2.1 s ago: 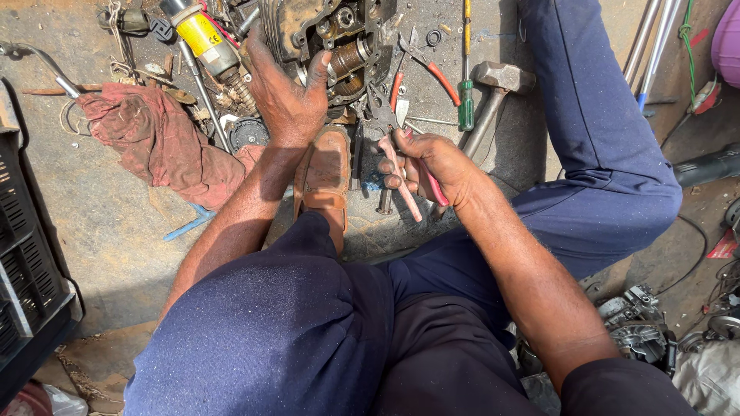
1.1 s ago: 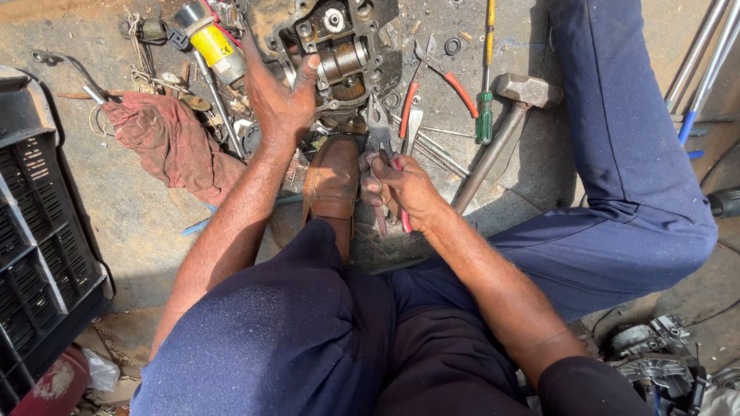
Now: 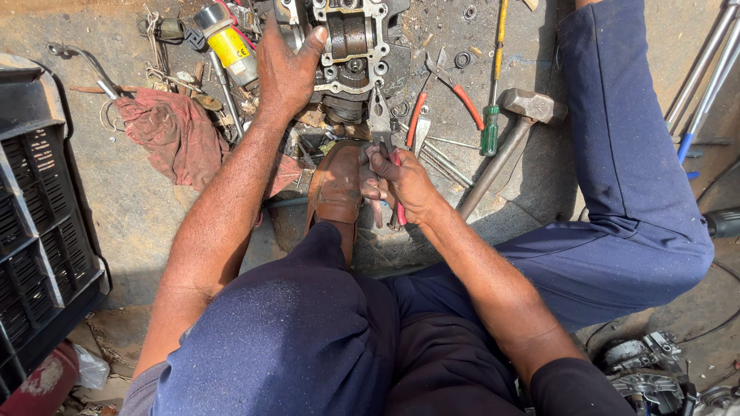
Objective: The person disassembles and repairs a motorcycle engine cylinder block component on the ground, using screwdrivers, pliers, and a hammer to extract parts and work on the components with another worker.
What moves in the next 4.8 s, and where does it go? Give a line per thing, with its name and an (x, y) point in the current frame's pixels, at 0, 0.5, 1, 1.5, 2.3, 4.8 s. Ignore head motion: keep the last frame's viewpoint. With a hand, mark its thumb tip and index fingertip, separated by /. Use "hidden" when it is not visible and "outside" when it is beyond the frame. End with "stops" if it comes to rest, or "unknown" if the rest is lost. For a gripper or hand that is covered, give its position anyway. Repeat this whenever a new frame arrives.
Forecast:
finned metal engine cylinder head: (341, 44) (339, 49) (363, 44) (403, 41) (421, 33) (379, 44)
pliers with pink and red handles: (383, 148) (520, 104) (431, 157) (465, 129) (475, 97) (412, 124)
left hand: (332, 25)/outside (327, 22)/outside (351, 24)/outside (402, 14)/outside (426, 5)/outside (372, 25)/outside
right hand: (375, 154)/(365, 161) (526, 81)/(500, 80) (428, 183)/(426, 151) (464, 158)/(470, 115) (500, 134)/(505, 102) (409, 156)/(420, 126)

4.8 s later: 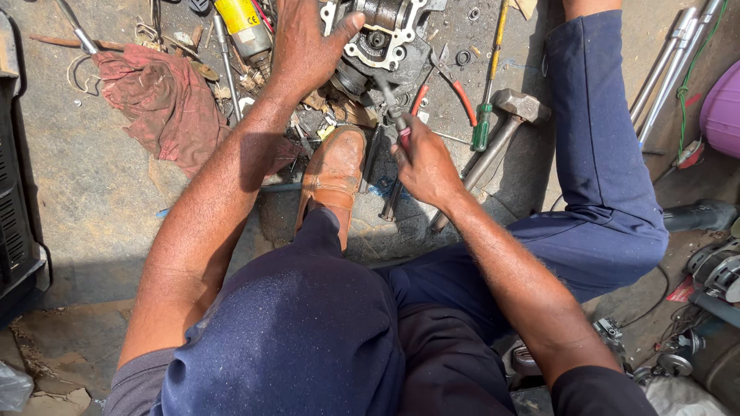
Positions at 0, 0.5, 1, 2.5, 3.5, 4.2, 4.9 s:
finned metal engine cylinder head: (376, 37) hidden hidden (358, 19) (409, 1) (403, 3) (292, 44)
pliers with pink and red handles: (399, 120) (430, 116) (433, 124) (411, 160) (405, 183) (400, 176) (396, 174)
right hand: (394, 152)/(405, 124) (422, 134)/(432, 123) (422, 147)/(425, 135) (414, 195)/(407, 156) (405, 209)/(400, 178) (401, 202)/(394, 170) (395, 200)/(390, 167)

